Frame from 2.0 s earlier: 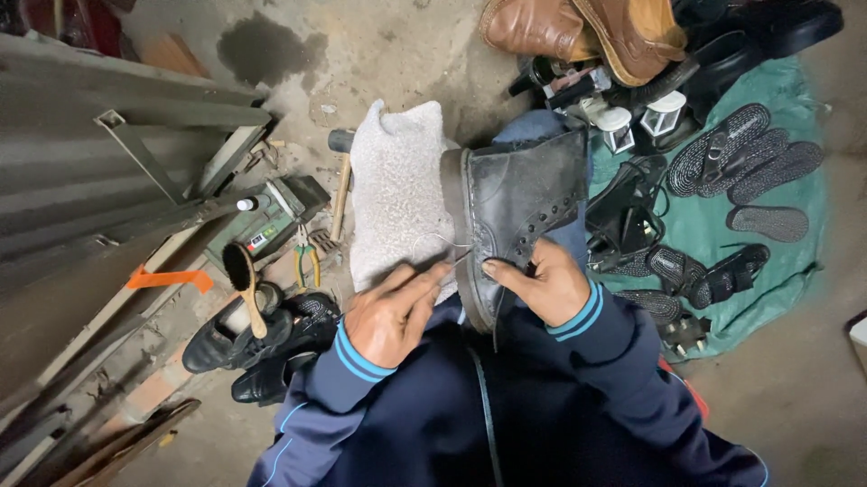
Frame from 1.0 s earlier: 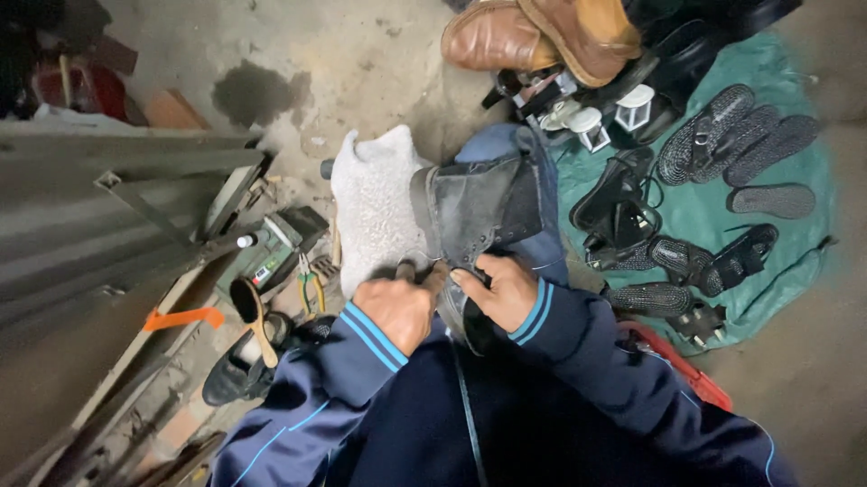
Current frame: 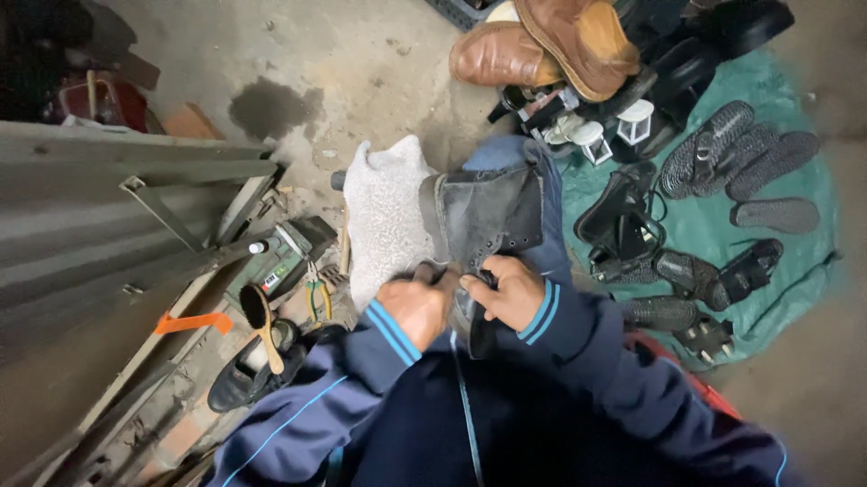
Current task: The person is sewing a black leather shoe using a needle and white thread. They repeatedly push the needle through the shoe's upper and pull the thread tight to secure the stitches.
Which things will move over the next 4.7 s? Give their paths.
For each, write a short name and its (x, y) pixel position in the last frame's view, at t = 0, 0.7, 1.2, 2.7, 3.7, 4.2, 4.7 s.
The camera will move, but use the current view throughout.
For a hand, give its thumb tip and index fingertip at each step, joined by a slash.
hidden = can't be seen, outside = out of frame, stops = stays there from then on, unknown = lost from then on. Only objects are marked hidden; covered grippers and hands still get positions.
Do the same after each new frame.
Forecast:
sewing awl needle: (442, 275) (437, 272) (427, 277) (433, 279) (387, 285) (420, 292) (432, 276)
white thread: hidden (450, 263) (496, 263) (444, 271) (425, 270) (431, 260) (436, 262)
left hand: (447, 294)/(458, 276) (438, 276)/(435, 269) (432, 279)/(431, 277) (429, 284)/(424, 288) (386, 290)/(390, 311) (436, 292)/(435, 295) (425, 282)/(409, 311)
right hand: (467, 279)/(477, 283) (492, 256)/(493, 252) (556, 252)/(543, 262) (497, 271)/(510, 284) (521, 248)/(515, 229) (469, 276)/(483, 278) (483, 276)/(490, 274)

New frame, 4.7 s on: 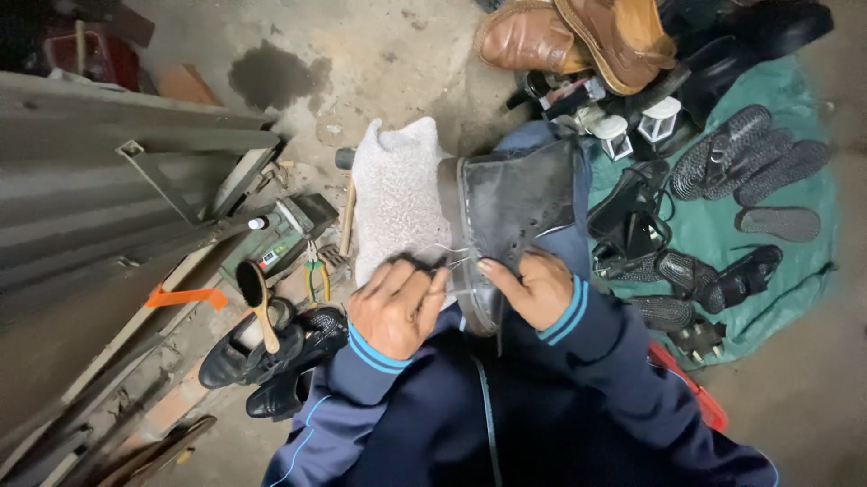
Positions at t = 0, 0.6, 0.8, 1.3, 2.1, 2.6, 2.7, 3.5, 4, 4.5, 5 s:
black leather boot: (508, 219) (520, 226) (519, 227) (521, 225) (499, 224) (510, 224) (512, 224) (510, 223) (513, 218) (535, 218) (532, 215)
sewing awl needle: (450, 265) (449, 264) (446, 272) (466, 260) (443, 277) (427, 288) (424, 290) (449, 287) (438, 298) (441, 286) (439, 273)
white thread: (457, 252) (458, 256) (463, 260) (478, 255) (405, 286) (417, 272) (440, 266) (536, 255) (451, 264) (457, 268) (444, 267)
left hand: (443, 271)/(424, 301) (444, 253)/(446, 253) (439, 257)/(426, 273) (455, 265)/(452, 260) (248, 387)/(245, 386) (360, 271)/(366, 261) (425, 280)/(422, 249) (440, 275)/(452, 271) (465, 301)/(445, 258) (464, 281)/(454, 244) (426, 295)/(437, 271)
right hand: (496, 266)/(502, 264) (509, 282)/(509, 260) (506, 284)/(504, 259) (514, 283)/(517, 268) (528, 264)/(543, 270) (517, 256)/(532, 267) (518, 258)/(533, 265) (568, 232)/(569, 253) (483, 265)/(517, 279) (492, 267)/(542, 303) (491, 263)/(514, 293)

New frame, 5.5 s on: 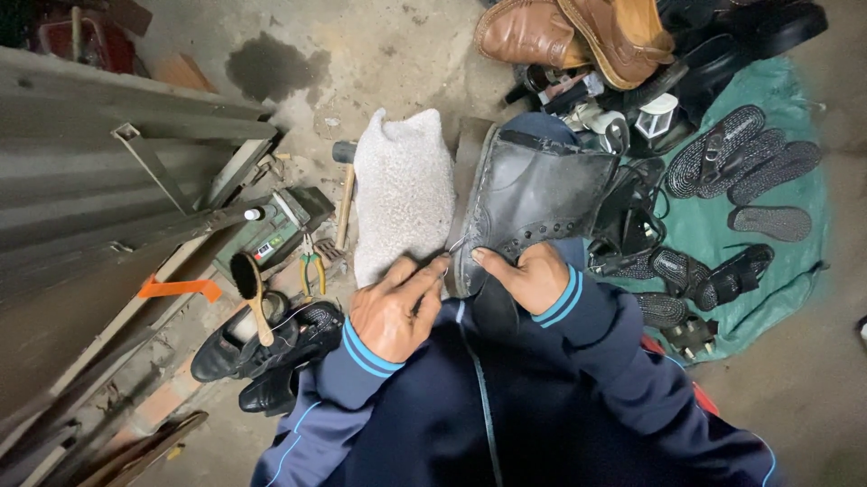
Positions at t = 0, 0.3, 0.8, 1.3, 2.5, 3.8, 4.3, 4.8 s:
black leather boot: (526, 206) (519, 207) (511, 204) (503, 200) (495, 200) (504, 198) (500, 203) (501, 208)
sewing awl needle: (448, 252) (445, 248) (446, 239) (440, 246) (432, 244) (438, 234) (432, 240) (413, 245)
white thread: (458, 243) (458, 243) (458, 243) hidden (449, 227) (451, 226) (446, 245) (437, 246)
left hand: (439, 282)/(450, 261) (434, 278)/(446, 259) (425, 267)/(450, 245) (444, 272)/(460, 244) (432, 250)/(424, 245) (436, 240)/(432, 237) (435, 247)/(434, 243) (428, 262)/(422, 251)
right hand: (495, 252)/(506, 261) (491, 254)/(501, 253) (475, 252)/(486, 256) (476, 246)/(498, 268) (522, 236)/(517, 227) (512, 217)/(511, 229) (491, 224)/(501, 254) (503, 237)/(504, 254)

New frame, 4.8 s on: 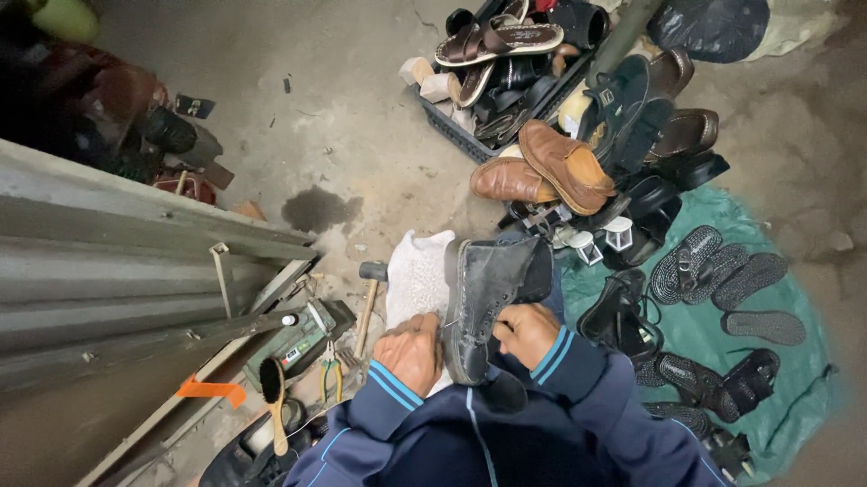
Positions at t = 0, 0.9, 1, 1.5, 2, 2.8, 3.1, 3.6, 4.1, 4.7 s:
black leather boot: (493, 298) (497, 293) (497, 293) (502, 298) (500, 302) (504, 300) (500, 298) (518, 294) (514, 299) (513, 283)
sewing awl needle: (424, 329) (399, 340) (397, 341) (384, 349) (406, 333) (423, 362) (430, 372) (456, 341) (310, 436) hidden
white thread: (444, 322) (433, 326) (440, 327) (430, 329) (438, 328) (447, 331) (436, 318) (459, 320) (414, 392) (441, 346)
left hand: (436, 344)/(431, 334) (409, 341)/(395, 357) (404, 340)/(396, 356) (386, 355)/(378, 359) (418, 335)/(416, 356) (440, 363)/(410, 375) (434, 355)/(419, 381) (448, 337)/(445, 318) (317, 446)/(314, 450) (348, 377)/(351, 363)
right hand: (498, 324)/(501, 340) (555, 290)/(566, 277) (538, 295)/(546, 282) (487, 318)/(511, 353) (482, 318)/(511, 354) (476, 327)/(521, 359) (470, 329)/(510, 365) (507, 339)/(490, 317) (509, 346)/(484, 326) (526, 346)/(530, 345)

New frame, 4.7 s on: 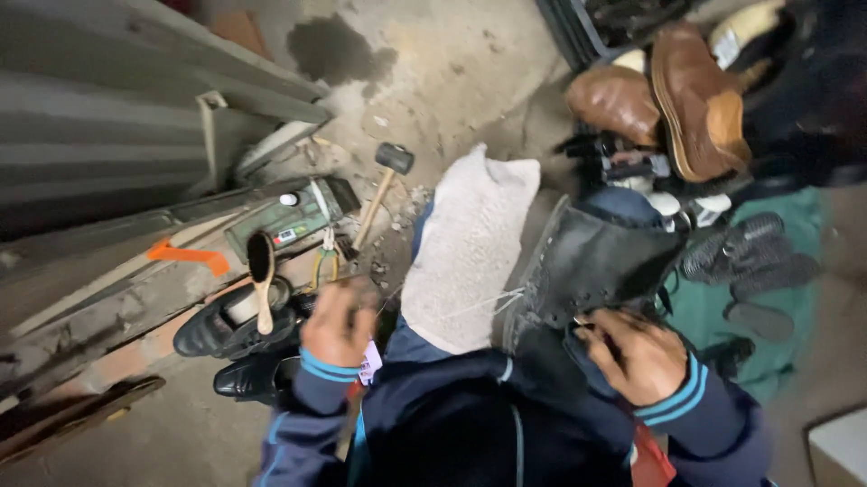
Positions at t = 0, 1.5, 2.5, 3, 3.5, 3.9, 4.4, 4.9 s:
sewing awl needle: hidden (482, 279) hidden hidden (428, 213) (457, 240) (466, 237) (476, 235)
white thread: (481, 303) (560, 317) (525, 300) (523, 286) stops
white stick with dark tip: (321, 202) (321, 202) (321, 202) (369, 201) (467, 243) (485, 242) (477, 245) (472, 252)
left hand: (361, 305)/(368, 290) (470, 291)/(480, 273) (341, 224)/(321, 228) (367, 241)/(364, 236) (424, 246)/(425, 227) (440, 274)/(451, 250) (461, 290)/(469, 258) (467, 285)/(478, 256)
right hand: (587, 338)/(582, 328) (713, 284)/(702, 306) (711, 313)/(709, 307) (541, 304)/(543, 288) (489, 268)/(495, 247) (492, 271)/(499, 251) (484, 276)/(499, 253) (484, 283)/(493, 256)

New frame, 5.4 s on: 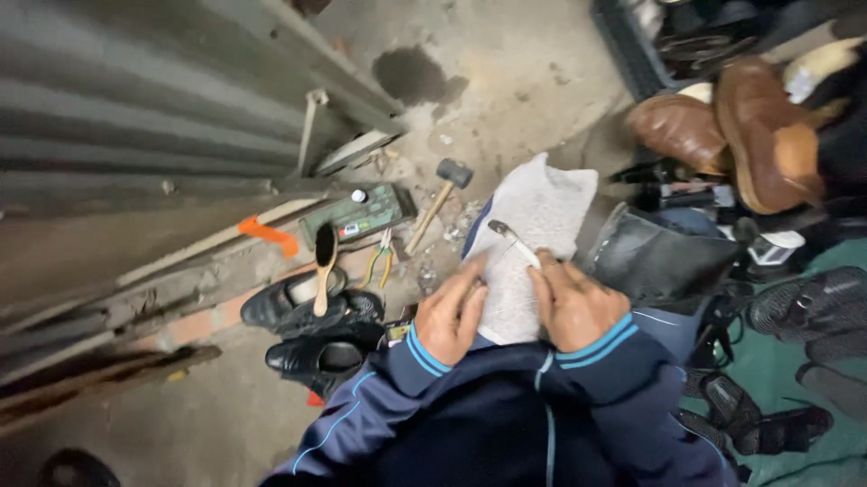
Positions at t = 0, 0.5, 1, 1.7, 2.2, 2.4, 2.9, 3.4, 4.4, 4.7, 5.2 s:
black leather boot: (650, 265) (650, 265) (650, 265) (617, 270) (672, 246) (613, 243) (648, 264) (642, 265) (614, 267) (612, 261) (619, 262)
sewing awl needle: (490, 265) hidden hidden hidden hidden hidden (583, 285) (574, 287) (551, 294) (549, 292) (545, 273)
white thread: (564, 285) (564, 285) (564, 285) (564, 285) (564, 285) (564, 285) (564, 285) (564, 285) hidden hidden (612, 293)
white stick with dark tip: (516, 242) (472, 264) (387, 207) stops
left hand: (483, 288)/(486, 255) (453, 277)/(450, 265) (385, 224)/(377, 227) (403, 236)/(396, 229) unknown
right hand: (533, 272)/(537, 253) (510, 289)/(515, 260) (710, 357)/(695, 384) (588, 313)/(603, 302) (631, 290)/(619, 316) (574, 294)/(586, 312) (588, 306)/(584, 319) (589, 313)/(589, 325) (569, 304)/(593, 332) (569, 305)/(589, 334) (645, 295)/(640, 271)

